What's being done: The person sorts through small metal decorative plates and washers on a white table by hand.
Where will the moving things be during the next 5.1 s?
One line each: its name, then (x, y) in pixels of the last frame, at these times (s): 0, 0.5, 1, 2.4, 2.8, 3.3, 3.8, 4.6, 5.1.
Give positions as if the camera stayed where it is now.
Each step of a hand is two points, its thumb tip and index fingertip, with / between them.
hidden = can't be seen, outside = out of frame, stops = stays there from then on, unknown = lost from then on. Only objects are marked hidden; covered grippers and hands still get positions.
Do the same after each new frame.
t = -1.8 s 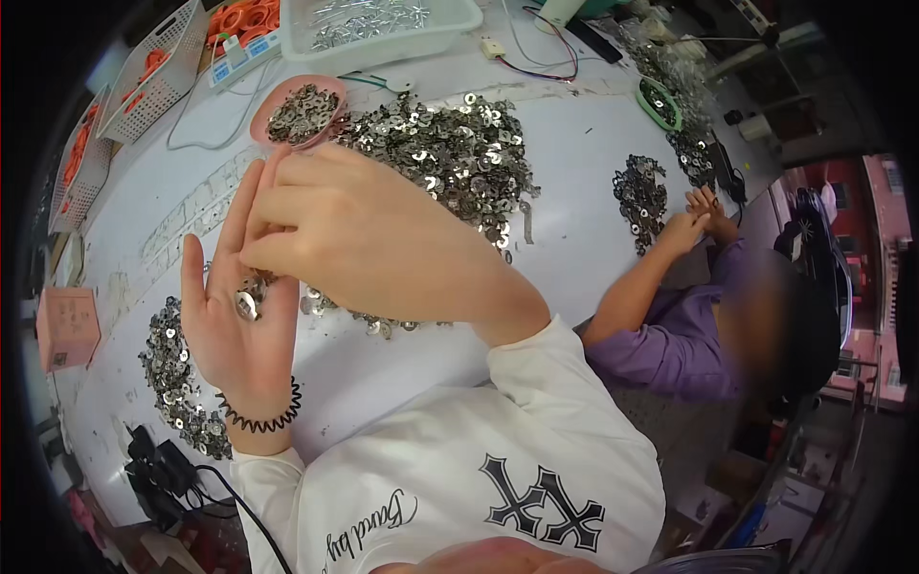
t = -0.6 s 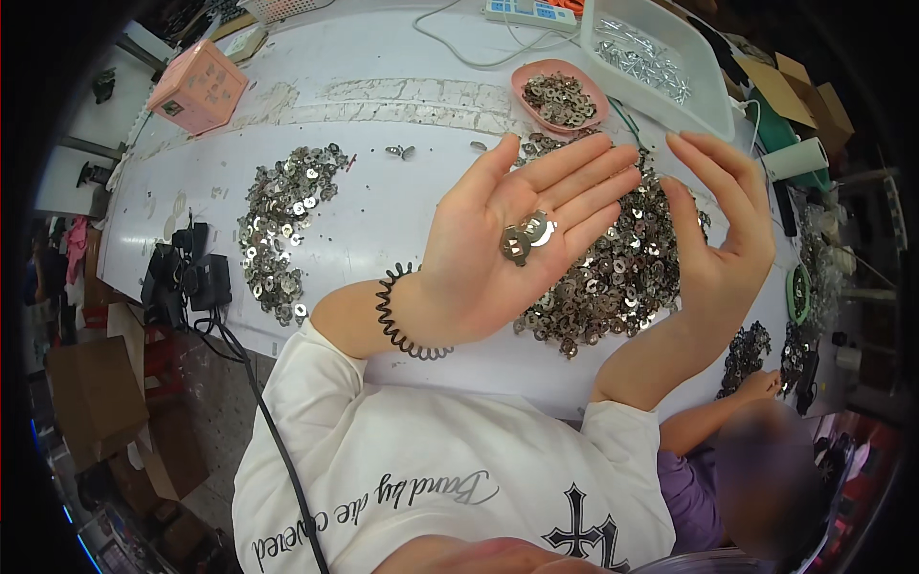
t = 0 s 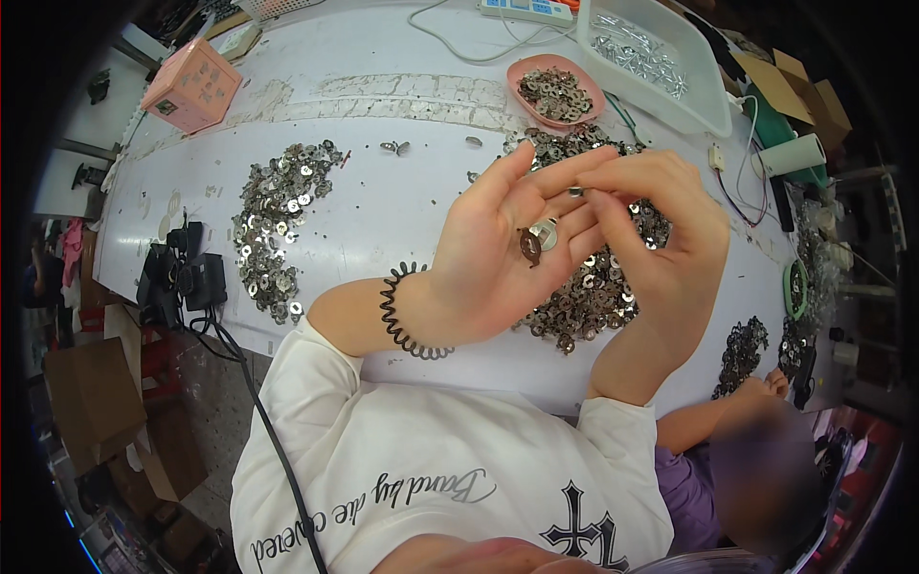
handful of metal washers: (536, 241) (527, 242) (529, 247) (517, 250) hidden hidden hidden hidden hidden
handful of metal washers: hidden hidden hidden hidden hidden hidden (292, 199) (377, 131) (483, 165)
left hand: (519, 145)/(607, 161) (508, 138)/(604, 150) (514, 144)/(605, 159) (487, 122)/(592, 117) (465, 144)/(572, 99) (480, 421)/(519, 404) (345, 306)/(305, 270) (349, 103)/(393, 67) (453, 121)/(510, 89)
right hand: (590, 206)/(579, 187) (632, 179)/(630, 155) (560, 237)/(560, 217) (587, 201)/(595, 157) (640, 218)/(649, 189) (332, 219)/(307, 193) (294, 206)/(277, 203) (388, 144)/(348, 128) (528, 153)/(505, 131)

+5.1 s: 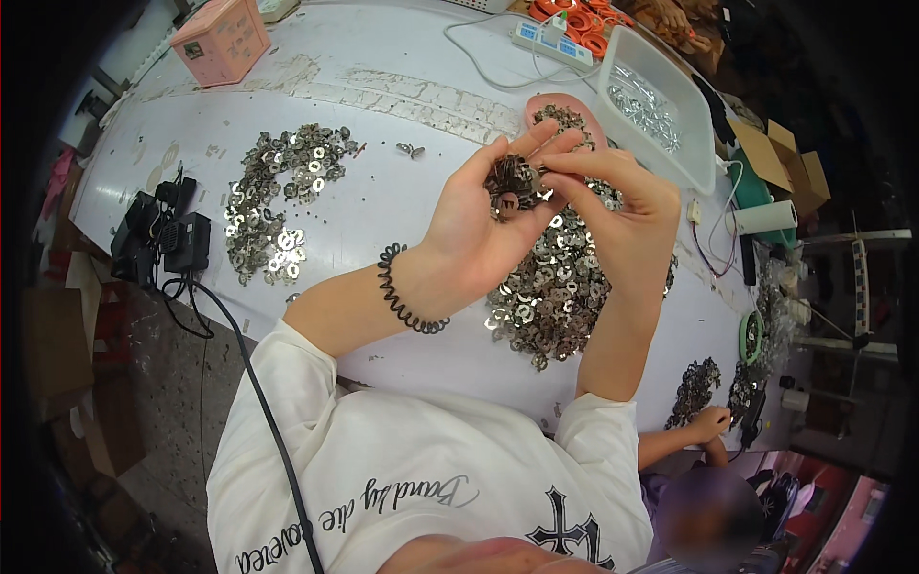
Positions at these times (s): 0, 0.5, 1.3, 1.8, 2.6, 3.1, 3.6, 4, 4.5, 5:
handful of metal washers: (513, 185) (506, 207) (514, 222) (508, 226) (520, 225) (519, 225) (527, 252) (526, 243) stops
left hand: (497, 139)/(552, 125) (488, 155)/(555, 145) (495, 164)/(570, 160) (499, 171)/(568, 172) (517, 177)/(575, 169) (516, 175)/(576, 170) (518, 199)/(569, 197) (527, 188)/(588, 185) (527, 190)/(589, 189) (514, 185)/(581, 186)
right hand: (557, 184)/(546, 161) (582, 201)/(593, 173) (647, 194)/(660, 172) (549, 245)/(557, 222) (605, 230)/(614, 205) (617, 228)/(626, 201) (562, 228)/(563, 186) (604, 224)/(621, 167) (621, 219)/(647, 180) (583, 227)/(589, 205)

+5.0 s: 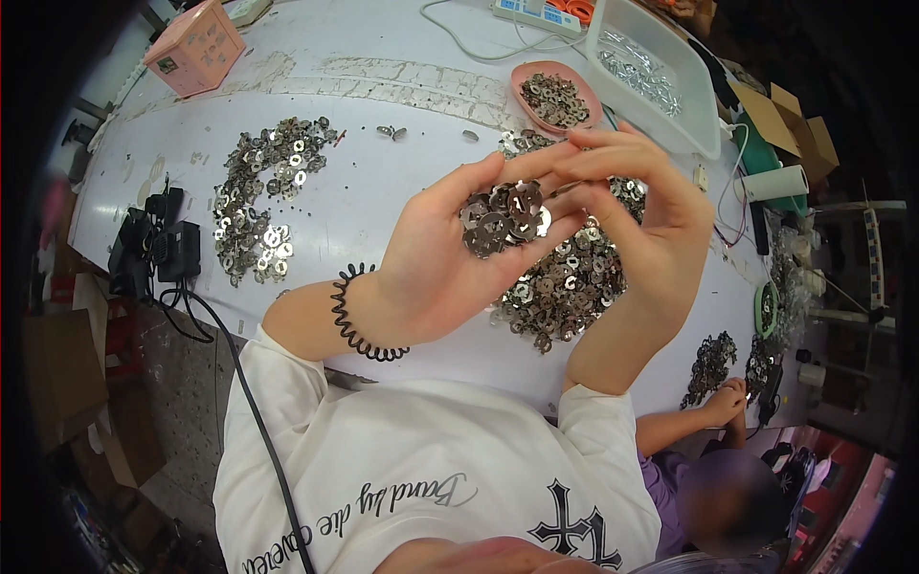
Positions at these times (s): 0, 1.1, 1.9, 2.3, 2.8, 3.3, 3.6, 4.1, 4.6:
left hand: (486, 154)/(563, 148) (494, 161)/(584, 162) (491, 154)/(570, 151) (495, 157)/(575, 152) (492, 156)/(568, 146) (484, 151)/(568, 140) (490, 157)/(568, 155) (487, 156)/(569, 150) (491, 157)/(576, 151)
right hand: (568, 194)/(572, 168) (591, 169)/(591, 153) (577, 210)/(581, 188) (644, 181)/(661, 155) (552, 240)/(558, 191) (617, 201)/(648, 160) (535, 232)/(550, 180) (568, 227)/(578, 206) (631, 210)/(646, 195)

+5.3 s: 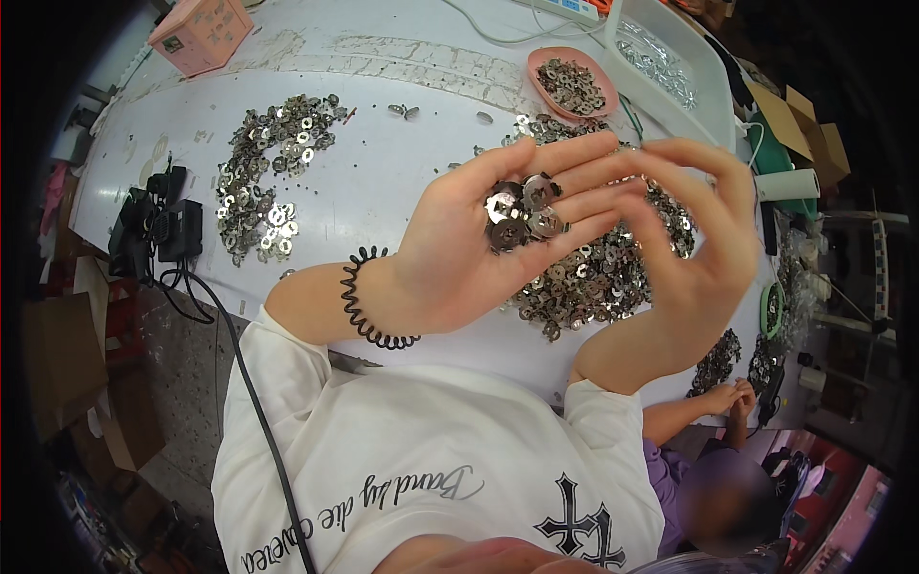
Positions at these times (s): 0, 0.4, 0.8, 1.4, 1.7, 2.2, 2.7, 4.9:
handful of metal washers: (521, 212) (521, 214) (517, 216) (520, 217) (518, 217) (515, 217) (516, 217) (504, 219)
right hand: (630, 184)/(648, 161) (578, 192)/(592, 181) (614, 186)/(625, 170) (680, 167)/(698, 144) (592, 193)/(589, 158) (568, 238)/(583, 207) (624, 205)/(645, 169) (627, 213)/(632, 195)

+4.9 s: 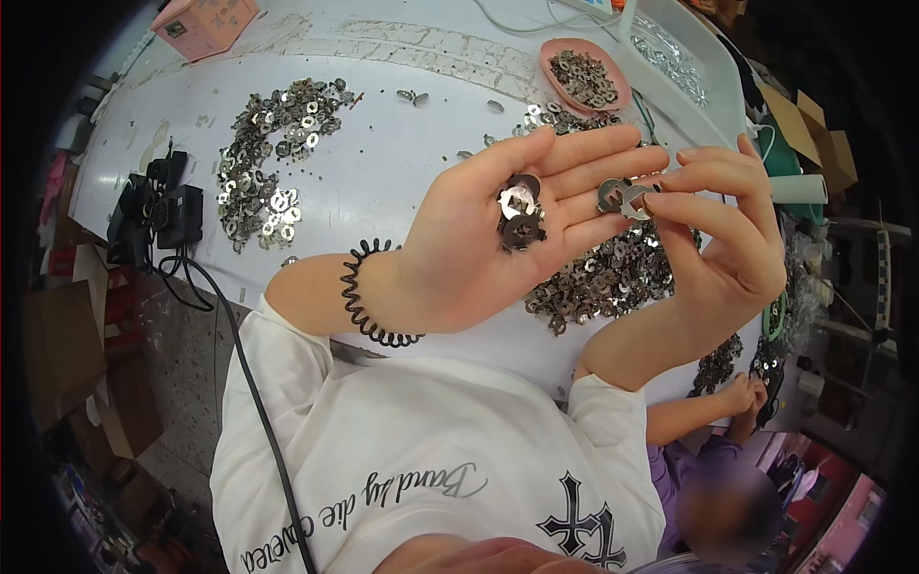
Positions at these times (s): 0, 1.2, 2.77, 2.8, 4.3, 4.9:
handful of metal washers: (520, 211) (523, 214) (518, 204) (521, 204) (524, 183) (528, 185)
left hand: (541, 120)/(632, 134) (543, 119)/(638, 140) (537, 114)/(625, 126) (540, 115)/(626, 127) (533, 115)/(620, 120) (501, 101)/(628, 125)
right hand: (645, 211)/(653, 194) (720, 199)/(720, 173) (687, 177)/(694, 153) (685, 176)/(695, 153) (571, 225)/(592, 198) (611, 192)/(631, 154)

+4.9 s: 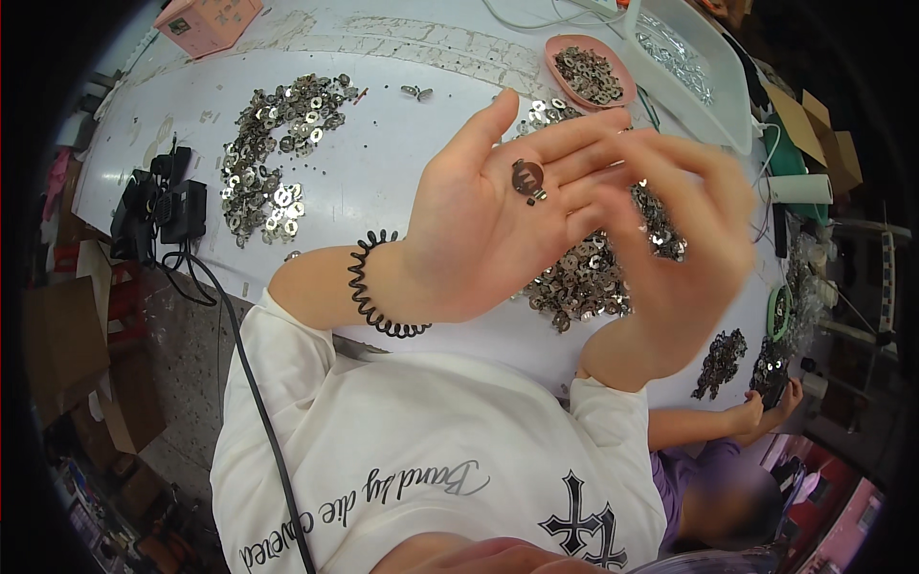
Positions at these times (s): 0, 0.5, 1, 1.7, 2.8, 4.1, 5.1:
handful of metal washers: hidden hidden (304, 117) (263, 86) (352, 59) (470, 79) (471, 87)
left hand: (499, 95)/(628, 117) (500, 128)/(534, 134) (408, 228)/(412, 198) (239, 107)/(273, 73) (319, 46)/(340, 8) (447, 48)/(495, 1) (451, 50)/(508, 6)
right hand: (611, 186)/(631, 147) (651, 164)/(656, 143) (295, 134)/(281, 99) (234, 61)/(239, 73) (379, 65)/(368, 28) (628, 127)/(651, 69) (549, 111)/(560, 97)

